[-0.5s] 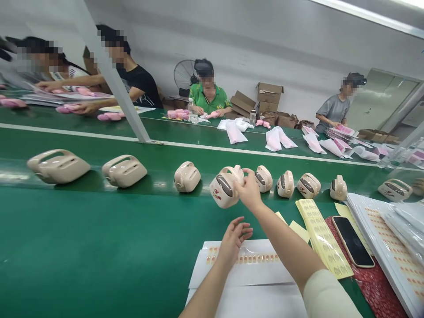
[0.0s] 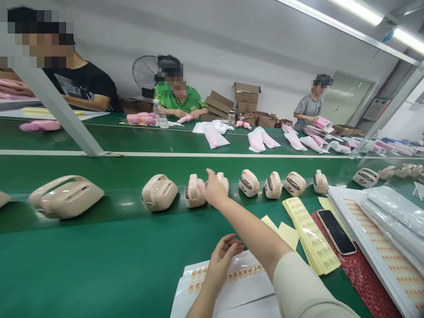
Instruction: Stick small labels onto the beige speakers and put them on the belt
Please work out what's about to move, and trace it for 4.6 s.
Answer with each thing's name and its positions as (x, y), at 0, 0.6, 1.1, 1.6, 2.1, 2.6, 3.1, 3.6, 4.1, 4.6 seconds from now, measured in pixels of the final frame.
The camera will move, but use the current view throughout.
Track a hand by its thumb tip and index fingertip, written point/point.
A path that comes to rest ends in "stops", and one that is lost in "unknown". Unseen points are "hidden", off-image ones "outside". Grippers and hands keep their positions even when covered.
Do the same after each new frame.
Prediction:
beige speaker with handle: (273, 186) (277, 188) (221, 244) (228, 245) (225, 249) (227, 251) (219, 251) (164, 258) (173, 256) (173, 266)
left hand: (235, 243)/(236, 237) (240, 245)/(240, 232) (189, 250)/(209, 225) (203, 240)/(218, 224) (207, 239)/(216, 223) (223, 235)/(217, 223) (209, 234)/(211, 225) (142, 254)/(177, 225) (159, 251)/(185, 222) (175, 250)/(197, 223)
right hand: (203, 184)/(209, 170) (286, 184)/(290, 175) (256, 216)/(257, 216) (259, 219)/(260, 223) (258, 216)/(262, 220) (234, 239)/(239, 241) (245, 227)/(244, 230) (213, 268)/(209, 245) (217, 235)/(228, 215) (214, 234)/(224, 217)

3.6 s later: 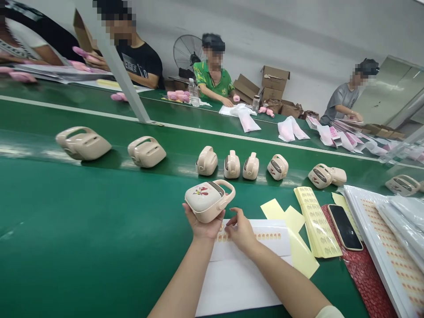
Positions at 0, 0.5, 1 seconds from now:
beige speaker with handle: (207, 201) (215, 200) (220, 205)
left hand: (182, 201)/(206, 188) (194, 202)/(211, 188) (204, 205)/(220, 191)
right hand: (228, 229)/(228, 211) (238, 201)/(248, 188) (236, 200)/(245, 189)

